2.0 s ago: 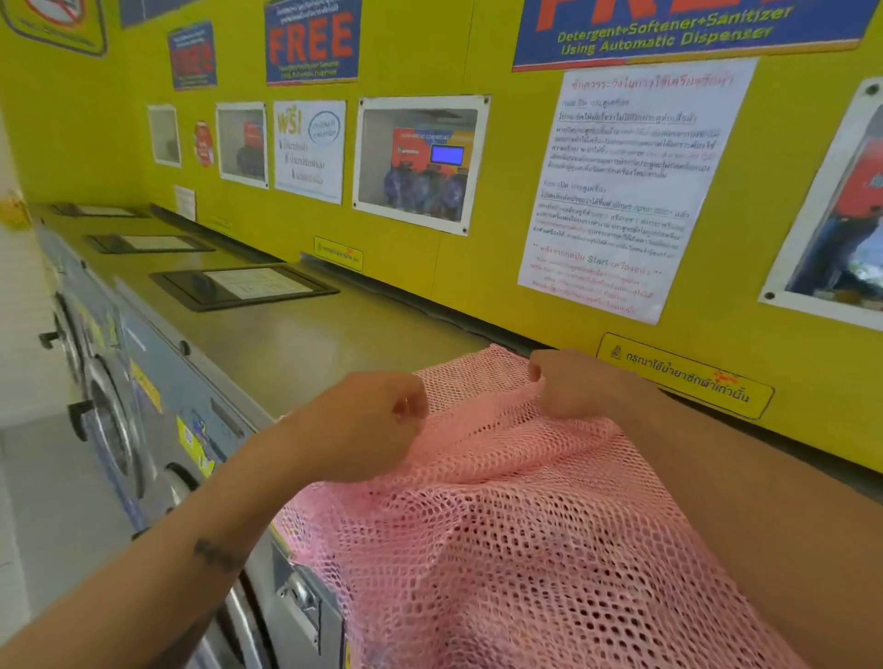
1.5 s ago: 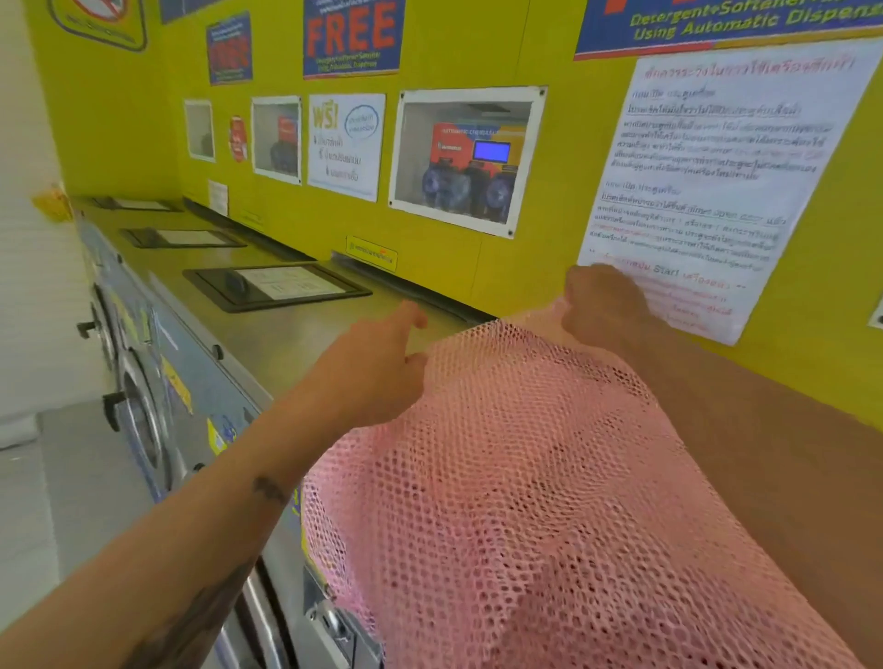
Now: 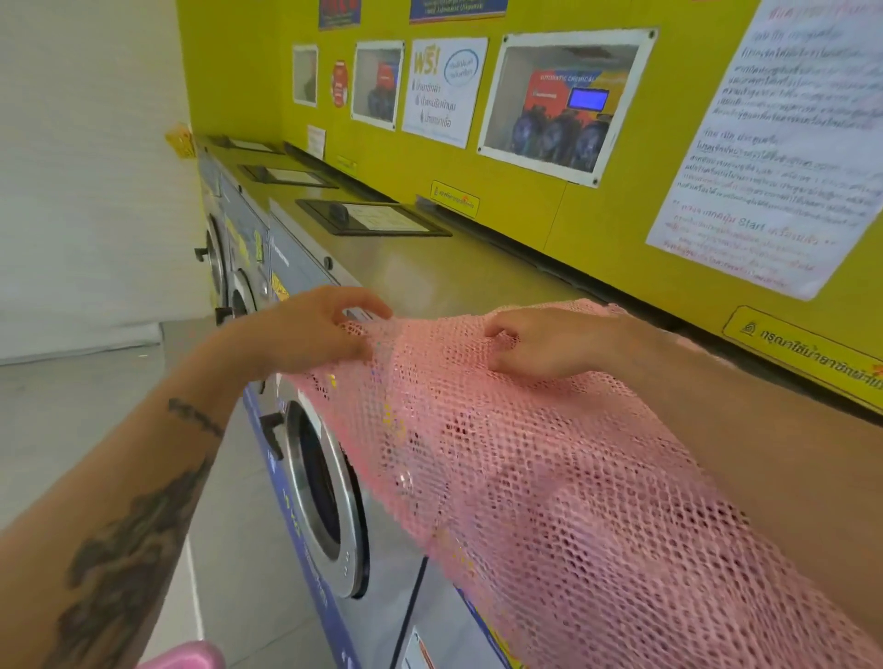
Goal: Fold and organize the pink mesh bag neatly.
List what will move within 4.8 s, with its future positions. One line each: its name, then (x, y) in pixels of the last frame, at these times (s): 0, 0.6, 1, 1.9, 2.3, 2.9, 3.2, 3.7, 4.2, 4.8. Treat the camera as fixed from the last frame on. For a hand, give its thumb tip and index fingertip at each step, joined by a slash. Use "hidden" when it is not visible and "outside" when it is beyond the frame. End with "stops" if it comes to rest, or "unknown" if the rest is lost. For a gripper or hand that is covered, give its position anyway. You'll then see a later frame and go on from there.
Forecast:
pink mesh laundry bag: (579, 517) (586, 484) (599, 458) (630, 455) (698, 519) (795, 564) (821, 631) (811, 588) (808, 581) (765, 547)
left hand: (371, 345)/(394, 316) (457, 318)/(476, 305) (559, 296)/(562, 301) (605, 300)/(611, 304) (689, 310)/(707, 316) outside outside outside outside (758, 435)/(864, 444)
right hand: (486, 358)/(483, 330) (605, 342)/(597, 316) (703, 364)/(694, 358) (748, 358)/(751, 361) outside outside outside outside outside outside

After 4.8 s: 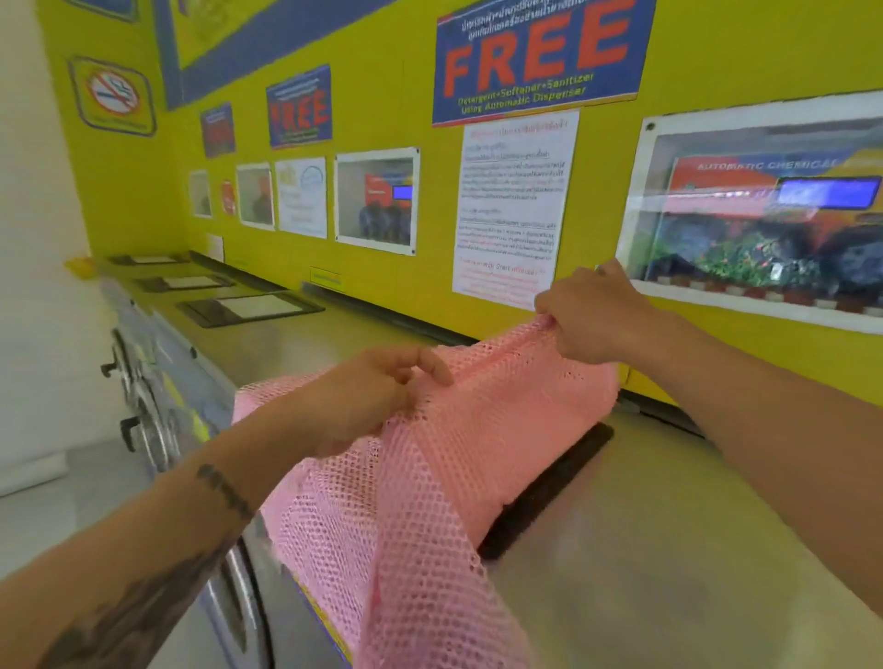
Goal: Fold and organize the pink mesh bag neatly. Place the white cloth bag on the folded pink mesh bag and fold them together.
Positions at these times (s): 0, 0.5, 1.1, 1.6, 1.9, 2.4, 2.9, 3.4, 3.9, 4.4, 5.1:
pink mesh laundry bag: (414, 476) (354, 430) (353, 434) stops
white cloth bag with shirt print: outside outside outside outside outside outside outside (840, 623) (577, 376) (449, 266) (480, 294)
left hand: (410, 406)/(450, 396) (315, 377)/(341, 363) (346, 374)/(361, 363) (372, 349)/(387, 339) (510, 353)/(527, 348) outside (803, 566)/(830, 523) (676, 452)/(707, 452) (492, 330)/(465, 263) (429, 306)/(451, 294) (410, 263)/(426, 247)
right hand: (563, 325)/(556, 329) (451, 301)/(462, 290) (414, 357)/(422, 348) (495, 369)/(492, 364) (665, 394)/(644, 383) outside outside outside/(881, 457) (598, 319)/(603, 298) (599, 145)/(534, 148) (696, 128)/(662, 128)

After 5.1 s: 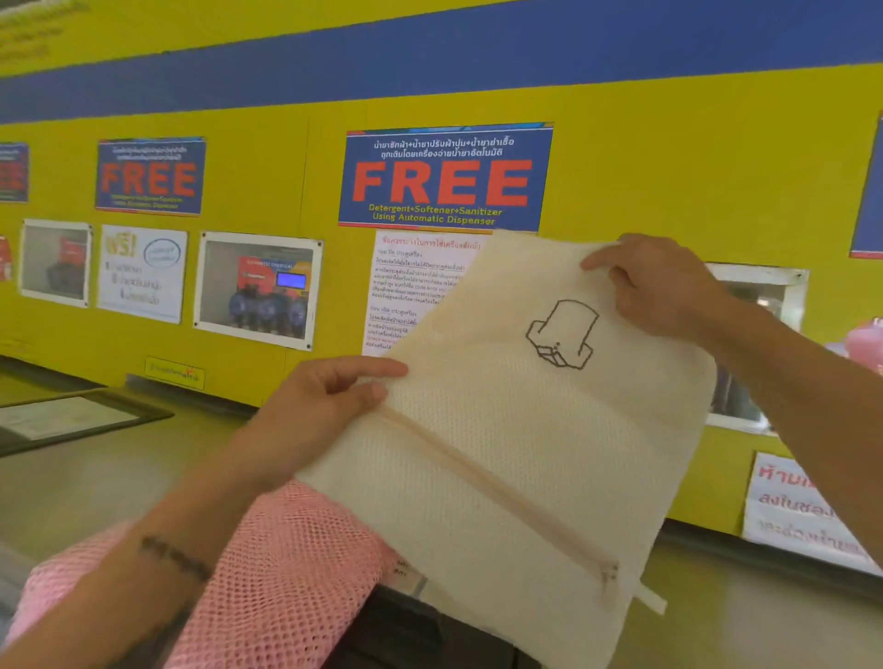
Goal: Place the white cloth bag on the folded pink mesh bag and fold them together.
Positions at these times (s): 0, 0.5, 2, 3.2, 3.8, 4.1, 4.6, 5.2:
pink mesh laundry bag: (262, 586) (262, 586) (262, 586) outside outside outside outside (314, 545)
white cloth bag with shirt print: (517, 441) (287, 541) (190, 622) (398, 622) (379, 635) (372, 626) (458, 623) (497, 513)
left hand: (381, 387)/(405, 372) (135, 463)/(170, 456) outside/(73, 637) outside outside/(281, 668) outside outside (231, 466)/(274, 405)
right hand: (615, 277)/(583, 270) (429, 396)/(417, 411) outside (495, 638)/(426, 638) outside outside (505, 633)/(504, 646) (410, 454)/(390, 427)

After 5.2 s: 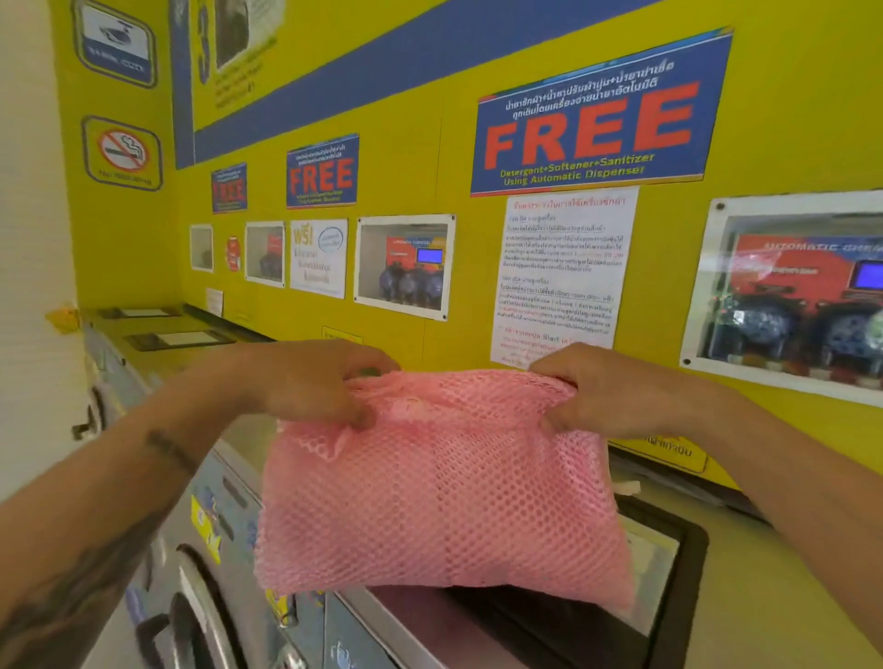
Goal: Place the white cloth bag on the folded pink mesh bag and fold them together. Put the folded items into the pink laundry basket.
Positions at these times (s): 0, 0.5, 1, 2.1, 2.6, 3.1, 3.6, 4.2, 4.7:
pink mesh laundry bag: (441, 490) (439, 505) (443, 481) (436, 516) (422, 528) (324, 624) outside outside outside
white cloth bag with shirt print: (625, 488) (436, 418) (324, 443) (440, 590) (358, 616) outside outside hidden outside
left hand: (375, 412)/(409, 364) (379, 424)/(401, 395) (423, 485)/(421, 446) (351, 470)/(360, 445) (369, 510)/(356, 463) (233, 603)/(242, 509) outside outside outside
right hand: (534, 419)/(514, 392) (490, 441)/(471, 420) (471, 471)/(463, 451) (485, 501)/(493, 430) (463, 523)/(477, 422) (392, 567)/(391, 439) outside outside outside

